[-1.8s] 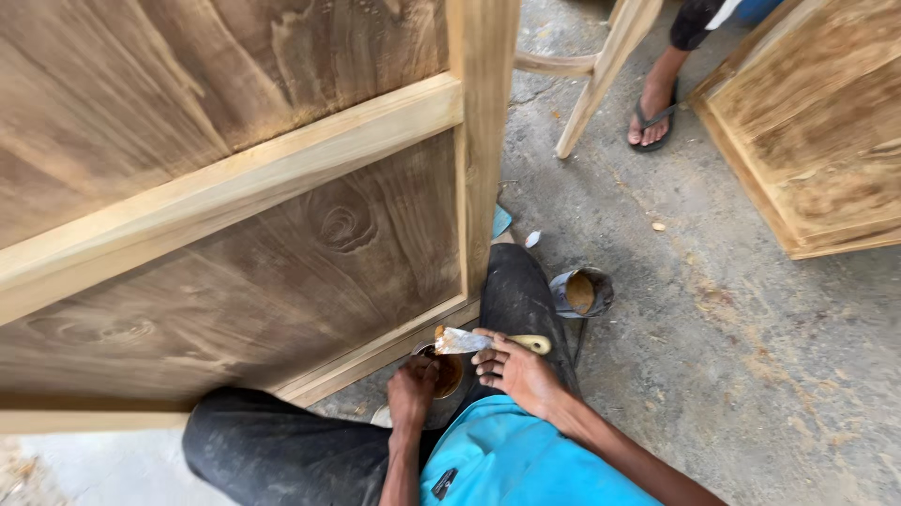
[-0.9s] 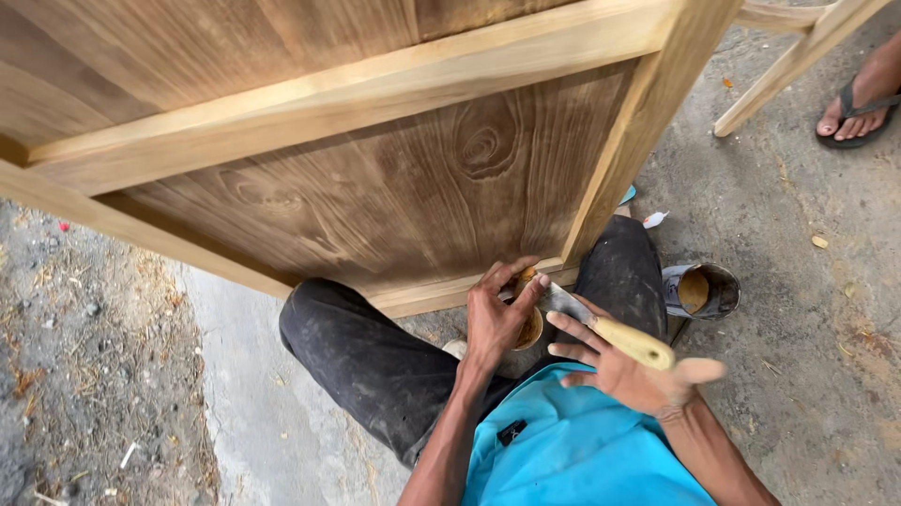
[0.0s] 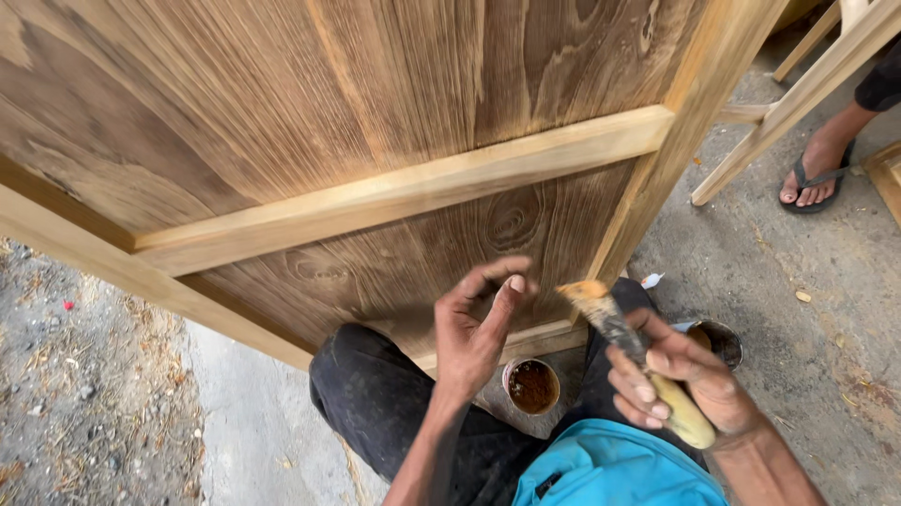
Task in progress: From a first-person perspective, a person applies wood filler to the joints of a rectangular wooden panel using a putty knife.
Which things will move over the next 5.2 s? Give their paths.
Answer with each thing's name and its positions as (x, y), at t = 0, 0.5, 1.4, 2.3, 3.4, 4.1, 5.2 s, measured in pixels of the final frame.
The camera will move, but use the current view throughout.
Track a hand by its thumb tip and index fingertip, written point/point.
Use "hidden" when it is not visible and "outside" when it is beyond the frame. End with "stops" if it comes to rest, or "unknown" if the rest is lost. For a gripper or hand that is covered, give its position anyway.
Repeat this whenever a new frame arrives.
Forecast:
putty knife with cream handle: (641, 360) (559, 197) (589, 204) (826, 186) (721, 125) (679, 135) (639, 190)
left hand: (521, 289)/(528, 270) (481, 145)/(486, 124) (470, 136)/(466, 116) (518, 152)/(516, 137) (542, 174)/(529, 138) (527, 174)/(536, 142) (519, 135)/(509, 128)
right hand: (653, 370)/(625, 350) (550, 206)/(554, 142) (575, 233)/(563, 176) outside/(782, 145) (665, 129)/(640, 126) (623, 135)/(596, 125) (609, 190)/(584, 152)

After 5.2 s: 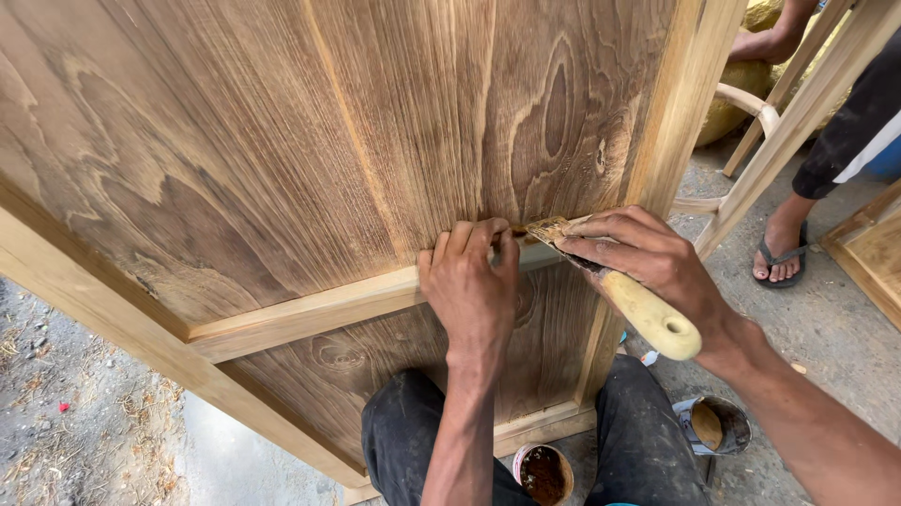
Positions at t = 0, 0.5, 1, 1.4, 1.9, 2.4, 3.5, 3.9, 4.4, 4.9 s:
putty knife with cream handle: (605, 278) (563, 301) (582, 264) (558, 301) (631, 242) (572, 300) (530, 459) (533, 462) (537, 460) (553, 448)
left hand: (508, 237)/(500, 232) (479, 257)/(489, 239) (470, 261)/(482, 243) (466, 264)/(471, 248) (465, 267)/(469, 250) (471, 263)/(476, 250) (512, 434)/(524, 446) (517, 461)/(536, 473) (539, 447)/(552, 457) (556, 442)/(564, 451)
right hand: (582, 279)/(559, 251) (548, 287)/(530, 265) (572, 304)/(544, 257) (539, 292)/(518, 265) (574, 252)/(558, 231) (551, 287)/(532, 262) (532, 477)/(541, 479) (540, 469)/(537, 472) (531, 468)/(542, 470) (542, 469)/(551, 471)

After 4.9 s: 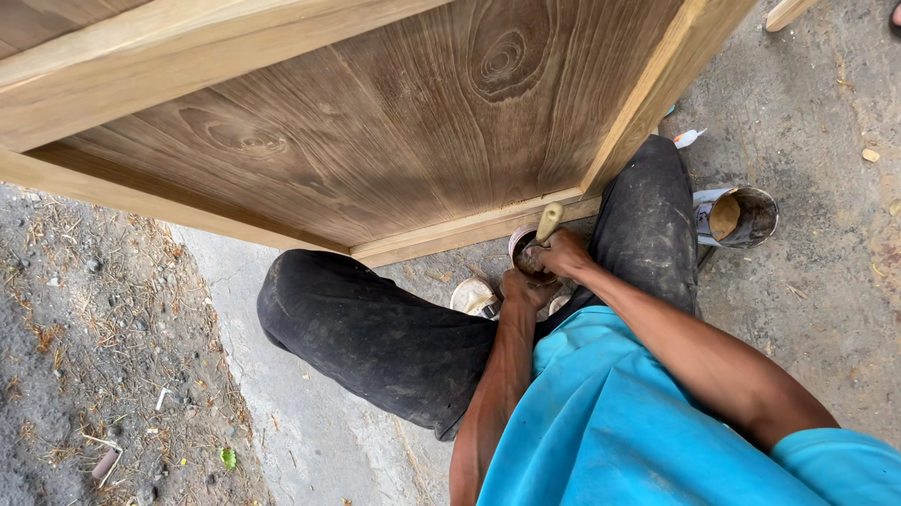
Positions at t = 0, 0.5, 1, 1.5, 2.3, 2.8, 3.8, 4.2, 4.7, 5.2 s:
putty knife with cream handle: (541, 239) (619, 203) (628, 204) (643, 213) (687, 187) (692, 48) outside outside outside (614, 10)
left hand: (544, 235)/(553, 242) (487, 248)/(489, 241) (539, 244)/(539, 227) (559, 230)/(550, 216) (569, 184)/(562, 159) outside outside outside outside outside
right hand: (525, 258)/(535, 260) (591, 224)/(587, 231) (593, 222)/(586, 230) (598, 224)/(587, 227) (633, 192)/(619, 184) outside outside outside outside (574, 2)/outside

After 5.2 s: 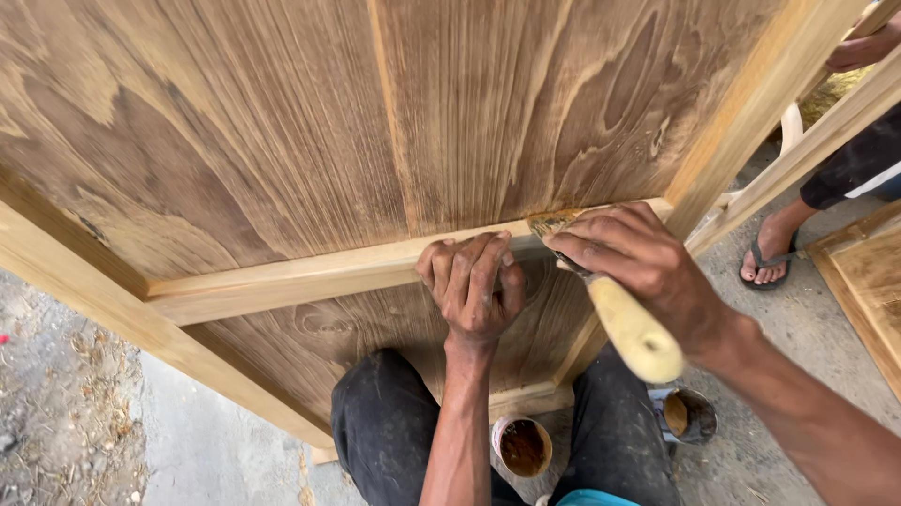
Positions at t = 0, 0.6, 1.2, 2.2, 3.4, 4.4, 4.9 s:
putty knife with cream handle: (597, 284) (539, 415) (509, 434) (726, 356) (695, 252) (697, 275) (672, 231)
left hand: (496, 261)/(511, 249) (466, 372)/(474, 360) (516, 438)/(519, 438) (485, 377)/(481, 361) (481, 237)/(498, 229) (486, 227)/(496, 218) (484, 226)/(493, 217)
right hand: (575, 276)/(554, 250) (533, 430)/(539, 418) (508, 449)/(515, 447) (671, 361)/(664, 342) (672, 251)/(626, 233) (662, 259)/(645, 242) (652, 233)/(613, 221)

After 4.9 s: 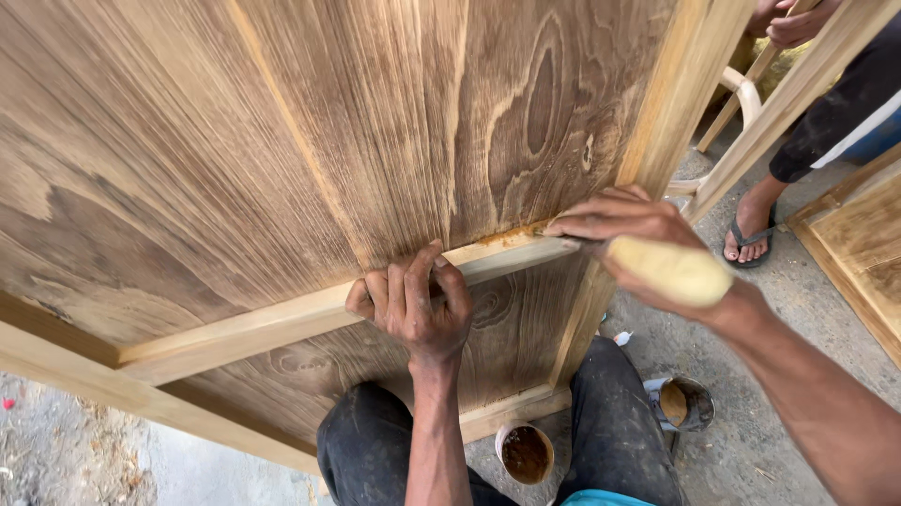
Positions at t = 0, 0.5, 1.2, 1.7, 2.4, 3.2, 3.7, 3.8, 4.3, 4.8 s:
putty knife with cream handle: (612, 250) (622, 293) (723, 257) (742, 261) (739, 274) (627, 291) (636, 268) (651, 254) (622, 295) (646, 275)
left hand: (433, 264)/(441, 254) (429, 266)/(440, 258) (577, 291)/(542, 241) (634, 274)/(639, 255) (633, 277)/(624, 265) (487, 232)/(487, 249) (485, 233)/(485, 252) (482, 233)/(484, 254) (486, 247)/(490, 256) (459, 268)/(455, 245)
right hand: (595, 253)/(558, 244) (597, 260)/(586, 250) (647, 268)/(625, 246) (662, 280)/(641, 254) (673, 278)/(665, 262) (603, 286)/(585, 242) (619, 262)/(599, 247) (641, 268)/(613, 254) (598, 274)/(575, 253) (616, 261)/(591, 242)

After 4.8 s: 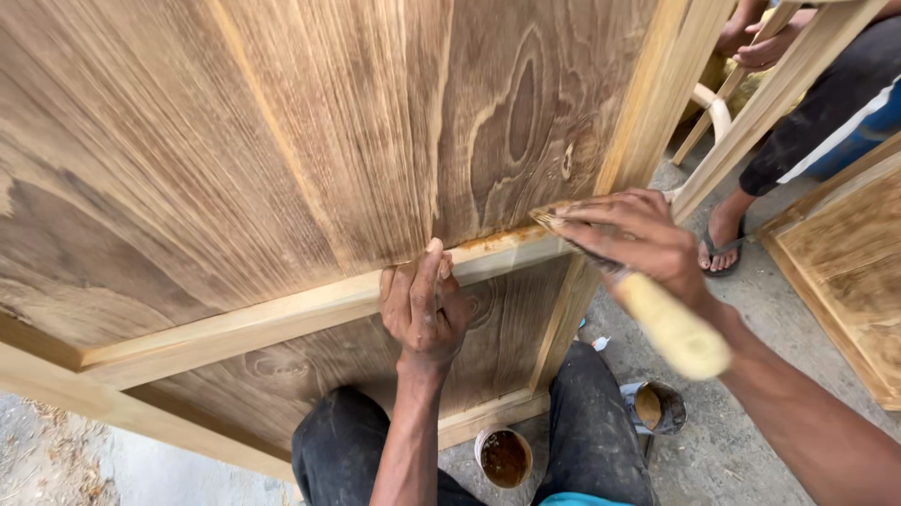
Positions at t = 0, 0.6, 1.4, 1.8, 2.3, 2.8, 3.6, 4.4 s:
putty knife with cream handle: (622, 281) (621, 234) (552, 312) (551, 309) (603, 263) (576, 283) (544, 297) (660, 274)
left hand: (442, 272)/(439, 249) (424, 314)/(424, 304) (410, 316)/(403, 306) (404, 317)/(398, 307) (406, 315)/(401, 305) (408, 317)/(401, 306) (413, 315)/(403, 306) (423, 345)/(420, 323)
right hand: (594, 267)/(570, 249) (569, 263)/(545, 239) (517, 287)/(508, 265) (508, 279)/(497, 260) (551, 253)/(536, 235) (541, 259)/(517, 241) (569, 283)/(506, 264) (584, 302)/(575, 293)

